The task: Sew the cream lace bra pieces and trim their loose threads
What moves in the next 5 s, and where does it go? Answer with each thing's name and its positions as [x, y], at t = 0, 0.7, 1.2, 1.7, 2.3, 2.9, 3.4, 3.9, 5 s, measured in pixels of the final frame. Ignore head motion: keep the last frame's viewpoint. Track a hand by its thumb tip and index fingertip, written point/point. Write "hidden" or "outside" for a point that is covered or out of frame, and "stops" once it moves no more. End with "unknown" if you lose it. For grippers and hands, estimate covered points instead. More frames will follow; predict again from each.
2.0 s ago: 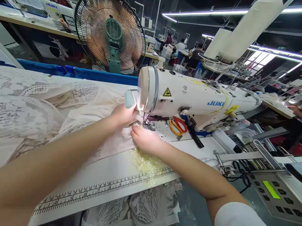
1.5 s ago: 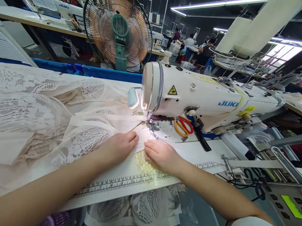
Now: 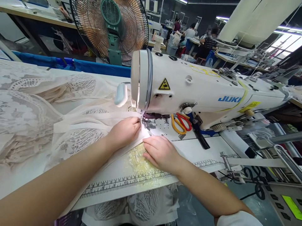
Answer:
cream lace bra piece: [83, 136] [83, 137] [82, 137] [81, 137] [81, 133] [83, 130] [86, 126] [91, 126] [95, 109]
left hand: [139, 127]/[139, 129] [138, 127]/[137, 129] [138, 127]/[136, 129] [138, 128]/[138, 128] [138, 125]/[138, 125] [136, 135]/[142, 134] [138, 127]/[140, 127] [106, 150]/[99, 153] outside/[119, 217]
right hand: [143, 154]/[143, 149] [144, 155]/[144, 150] [144, 156]/[143, 149] [144, 156]/[142, 151] [142, 155]/[141, 144] [142, 155]/[142, 143] [143, 154]/[143, 146] [145, 154]/[144, 149] [154, 209]/[151, 196]

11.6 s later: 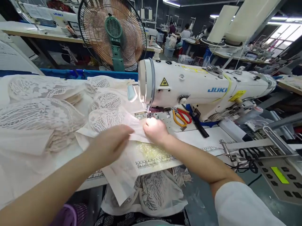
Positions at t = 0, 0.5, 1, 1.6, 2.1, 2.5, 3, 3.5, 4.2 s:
cream lace bra piece: [108, 122] [106, 123] [103, 122] [103, 121] [102, 121] [101, 121] [101, 120] [102, 116] [102, 116]
left hand: [123, 135]/[130, 132] [144, 137]/[144, 128] [146, 134]/[140, 132] [146, 130]/[144, 123] [146, 129]/[145, 123] [145, 129]/[145, 123] [144, 126]/[144, 120] [141, 135]/[147, 134] [136, 127]/[145, 127]
right hand: [146, 128]/[145, 131] [157, 150]/[153, 144] [152, 149]/[149, 146] [152, 154]/[148, 147] [151, 156]/[147, 148] [151, 157]/[147, 147] [147, 155]/[144, 145] [143, 153]/[141, 143] [145, 152]/[142, 145]

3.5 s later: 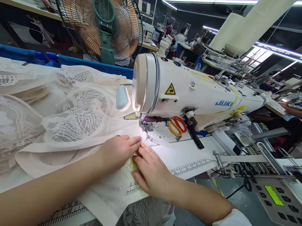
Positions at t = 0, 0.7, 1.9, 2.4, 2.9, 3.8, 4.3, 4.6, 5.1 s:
cream lace bra piece: [77, 124] [77, 123] [74, 127] [56, 173] [68, 164] [72, 151] [74, 151] [74, 150] [78, 148]
left hand: [132, 148]/[138, 146] [126, 139]/[137, 137] [77, 143]/[94, 130] [64, 130]/[72, 130] unknown
right hand: [133, 174]/[131, 159] [136, 174]/[133, 162] [134, 187]/[129, 188] [157, 185]/[159, 197] [146, 143]/[141, 142] [138, 160]/[134, 151] [146, 162]/[142, 155] [146, 162]/[142, 156] [147, 162]/[143, 158]

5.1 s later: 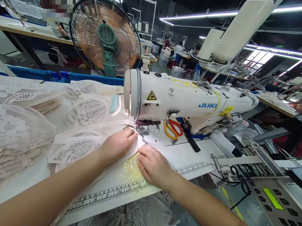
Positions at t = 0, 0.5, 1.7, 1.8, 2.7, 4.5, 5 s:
cream lace bra piece: [79, 149] [79, 150] [79, 144] [79, 143] [78, 136] [91, 103] [91, 103]
cream lace bra piece: hidden hidden hidden hidden hidden outside [81, 142]
left hand: [132, 139]/[135, 138] [133, 138]/[135, 138] [133, 146]/[137, 146] [134, 145]/[138, 145] [132, 132]/[134, 134] unknown
right hand: [140, 163]/[137, 159] [140, 163]/[136, 158] [141, 161]/[138, 157] [141, 161]/[138, 158] [141, 160]/[139, 158] [147, 218]/[149, 210] [135, 147]/[130, 144]

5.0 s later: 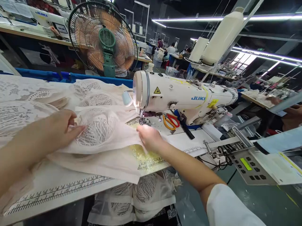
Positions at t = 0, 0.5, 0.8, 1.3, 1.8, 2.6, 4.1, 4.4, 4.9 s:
cream lace bra piece: [98, 129] [93, 127] [92, 126] [92, 123] [91, 123] [90, 122] [93, 113] [96, 111] [95, 139]
left hand: [83, 120]/[75, 118] [137, 140]/[140, 136] [136, 139]/[136, 132] [137, 132]/[136, 126] [138, 133]/[137, 129] [139, 128]/[139, 126] [132, 126]/[136, 125] [131, 125]/[134, 123] [78, 133]/[89, 127]
right hand: [141, 135]/[136, 133] [146, 147]/[144, 145] [147, 155]/[142, 148] [144, 152]/[141, 142] [144, 160]/[141, 148] [141, 159]/[139, 147] [138, 151]/[137, 142] [124, 176]/[127, 162] [148, 169]/[140, 169]

